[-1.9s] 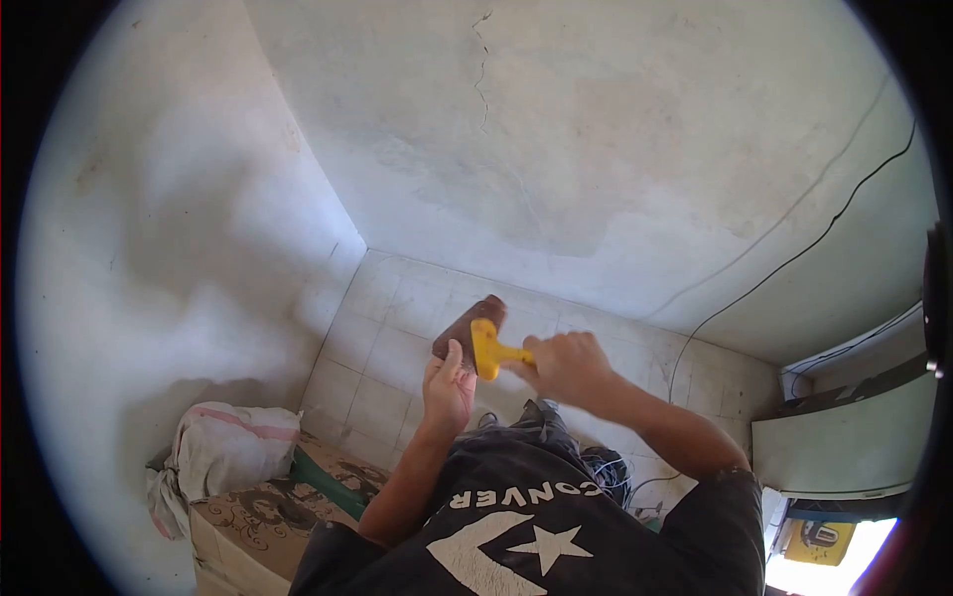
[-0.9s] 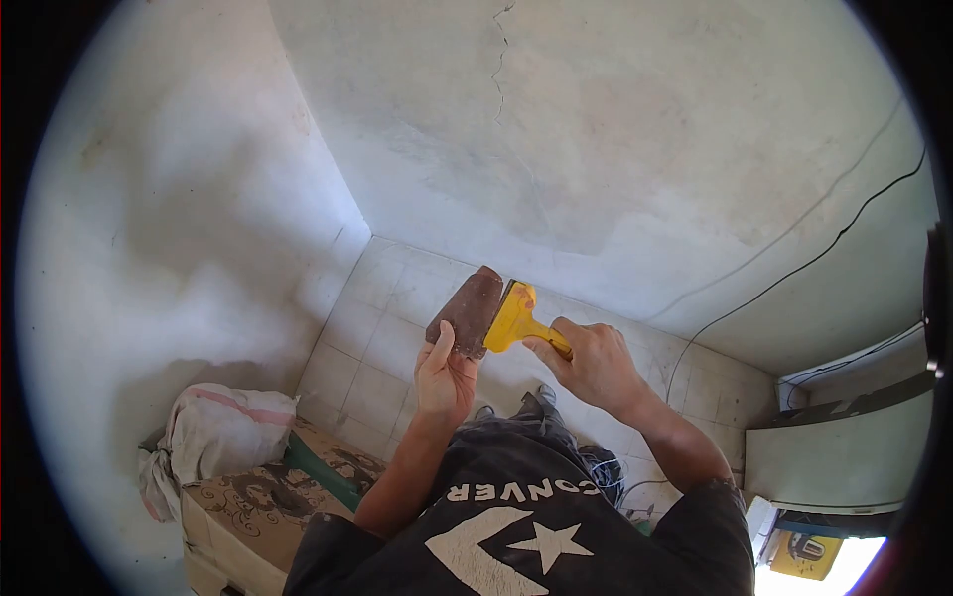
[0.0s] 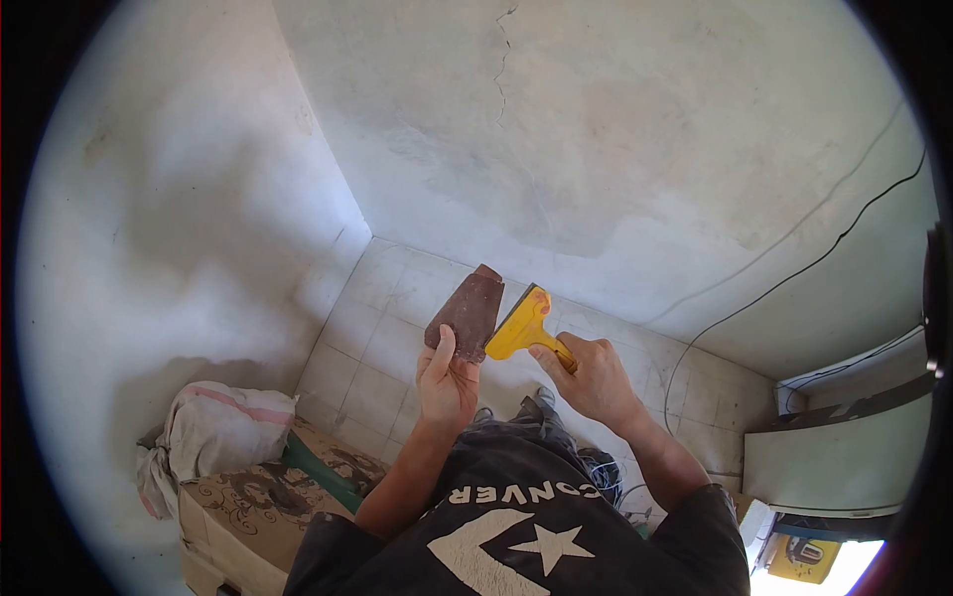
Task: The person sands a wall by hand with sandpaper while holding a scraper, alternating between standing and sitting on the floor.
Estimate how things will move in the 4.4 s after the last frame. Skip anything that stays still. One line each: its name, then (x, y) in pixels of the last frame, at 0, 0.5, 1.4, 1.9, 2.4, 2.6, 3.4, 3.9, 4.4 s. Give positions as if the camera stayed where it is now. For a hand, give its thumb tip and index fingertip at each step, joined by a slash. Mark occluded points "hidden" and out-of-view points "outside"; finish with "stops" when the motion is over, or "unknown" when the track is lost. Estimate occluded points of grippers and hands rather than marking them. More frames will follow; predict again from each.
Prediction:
folded brown sandpaper: (468, 313) (473, 316) (495, 323) (501, 338) (495, 339) (499, 351) (566, 345) (574, 310) (521, 262)
yellow scraper: (527, 328) (516, 347) (516, 390) (534, 367) (539, 362) (544, 363) (620, 366) (605, 311) (564, 275)
left hand: (439, 328)/(459, 310) (448, 330)/(466, 311) (461, 335)/(491, 324) (481, 365)/(504, 350) (469, 358)/(487, 346) (486, 367)/(502, 363) (558, 340)/(563, 339) (559, 306)/(566, 304) (513, 254)/(523, 262)
right hand: (533, 353)/(562, 366) (526, 370)/(555, 382) (533, 397)/(543, 424) (553, 386)/(562, 374) (557, 380)/(574, 366) (565, 372)/(583, 357) (620, 378)/(626, 381) (607, 318)/(611, 325) (565, 282)/(574, 288)

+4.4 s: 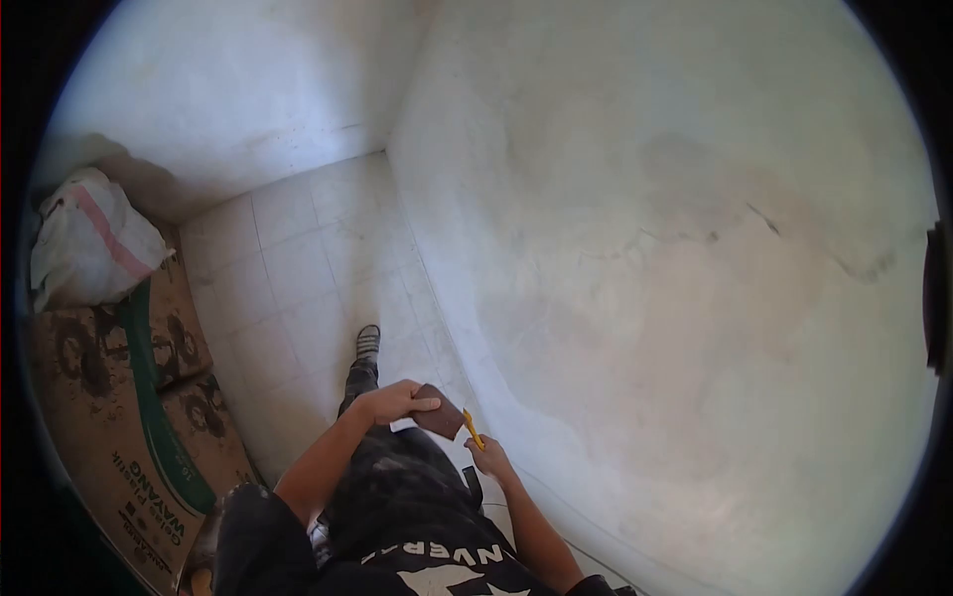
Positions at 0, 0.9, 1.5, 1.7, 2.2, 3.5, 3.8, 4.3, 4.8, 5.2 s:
folded brown sandpaper: (438, 413) (471, 316) (463, 314) (480, 268) (453, 301) (474, 303) (481, 292) (453, 293) (467, 290) (457, 293)
yellow scraper: (472, 428) (450, 392) (455, 392) (452, 387) (453, 382) (456, 389) (454, 387) (449, 382) stops
left hand: (439, 402)/(442, 409) (477, 315)/(468, 310) (469, 311)/(472, 309) (479, 281)/(476, 273) (461, 292)/(462, 291) (481, 299)/(471, 289) (481, 295)/(472, 289) (467, 294)/(456, 289) (477, 292)/(467, 283) (469, 291)/(457, 284)
right hand: (465, 439)/(467, 445) (458, 400)/(461, 393) (460, 401)/(464, 393) (458, 395)/(463, 386) (454, 393)/(466, 388) (458, 400)/(466, 387) (453, 394)/(464, 386) (453, 394)/(461, 383) (456, 396)/(462, 384) (454, 388)/(463, 383)

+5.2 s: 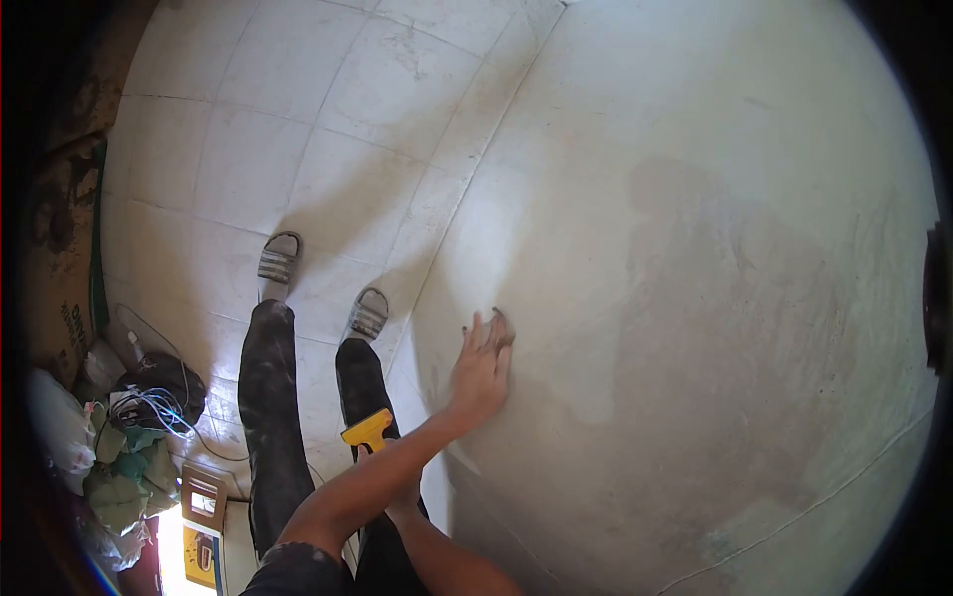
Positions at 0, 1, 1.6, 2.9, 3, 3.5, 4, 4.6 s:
folded brown sandpaper: (488, 334) (546, 365) (611, 225) (590, 326) (591, 295) (606, 234) (592, 241) (553, 285)
left hand: (511, 354)/(503, 317) (554, 390)/(567, 351) (621, 263)/(631, 239) (607, 361)/(621, 310) (610, 332)/(615, 281) (617, 264)/(613, 218) (611, 252)/(600, 223) (548, 300)/(561, 265)

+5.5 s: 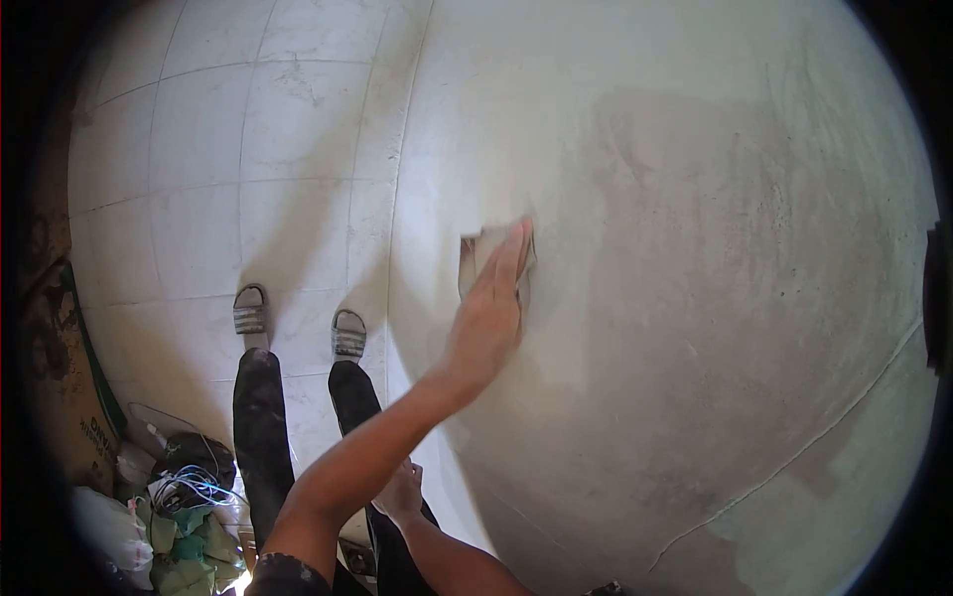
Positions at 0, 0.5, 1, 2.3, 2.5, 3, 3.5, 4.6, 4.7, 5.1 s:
folded brown sandpaper: (491, 265) (493, 261) (488, 304) (497, 194) (499, 264) (492, 213) (494, 210) (394, 420) (345, 409) (310, 422)
yellow scraper: hidden hidden (368, 436) (380, 452) (383, 467) (384, 460) (386, 453) (380, 464) (366, 456) (354, 445)
left hand: (510, 285)/(519, 227) (512, 282)/(516, 220) (498, 329)/(516, 272) (514, 219)/(532, 167) (520, 291)/(545, 236) (517, 248)/(530, 197) (528, 232)/(533, 179) (389, 425)/(396, 402) (335, 406)/(342, 386) (294, 419)/(309, 400)

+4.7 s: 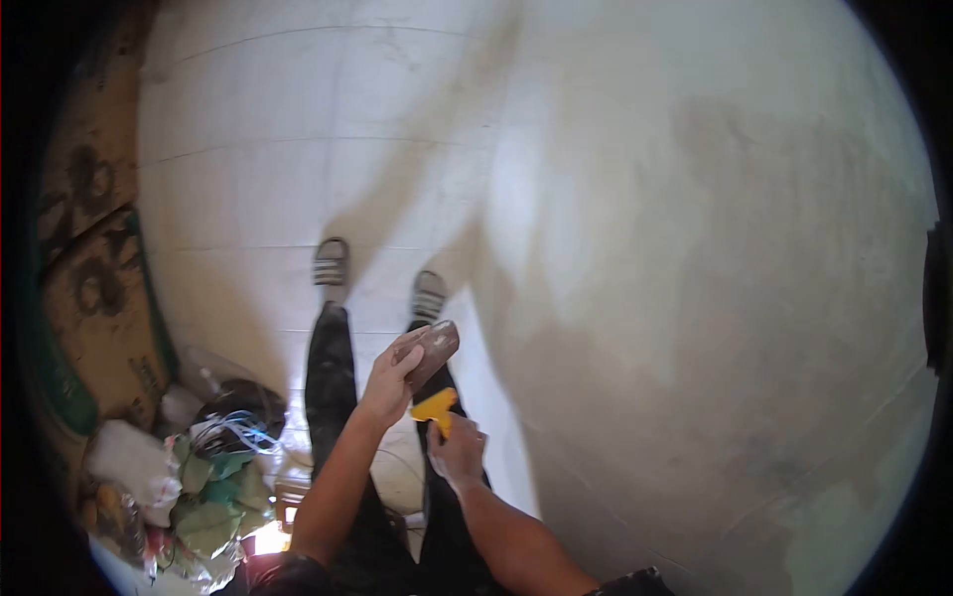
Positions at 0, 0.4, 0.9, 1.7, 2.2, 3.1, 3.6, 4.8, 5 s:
folded brown sandpaper: (430, 353) (394, 361) (267, 384) hidden hidden hidden hidden hidden hidden
yellow scraper: (436, 410) (424, 399) (322, 391) hidden hidden hidden hidden hidden hidden
left hand: (422, 348)/(430, 331) (378, 355)/(395, 339) (256, 399)/(286, 370) unknown
right hand: (434, 426)/(446, 417) (422, 414)/(433, 407) (330, 434)/(352, 411) unknown

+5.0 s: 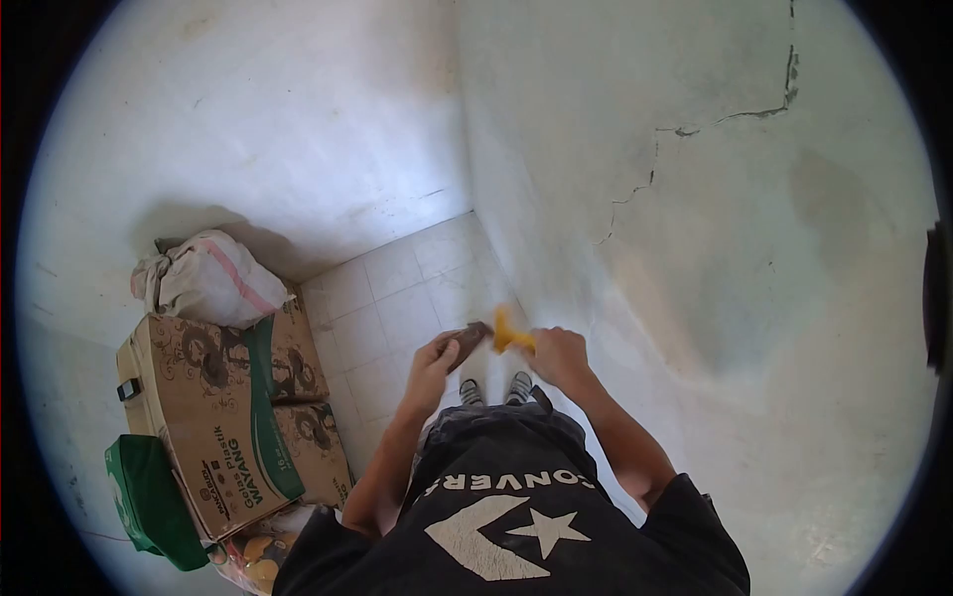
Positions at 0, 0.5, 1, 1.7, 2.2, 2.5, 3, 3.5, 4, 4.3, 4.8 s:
folded brown sandpaper: (466, 341) (481, 343) (490, 342) (488, 284) (513, 284) (518, 262) (513, 256) (521, 263) (520, 266) (519, 264) (514, 257)
yellow scraper: (509, 335) (510, 338) (540, 331) (526, 358) (511, 352) (521, 343) stops
left hand: (452, 341)/(466, 335) (480, 345)/(485, 333) (476, 344)/(484, 340) (484, 288)/(485, 284) (514, 285)/(514, 283) (525, 267)/(516, 252) (524, 261)/(515, 246) (529, 270)/(518, 252) (530, 271)/(522, 252) (527, 267)/(519, 248) (524, 254)/(516, 244)
right hand: (507, 354)/(530, 355) (522, 350)/(547, 355) (540, 344)/(561, 354) (512, 360)/(526, 361) (509, 365)/(515, 356) (523, 352)/(527, 339) (510, 351)/(522, 334) (510, 347)/(524, 333) (511, 350)/(526, 336) stops

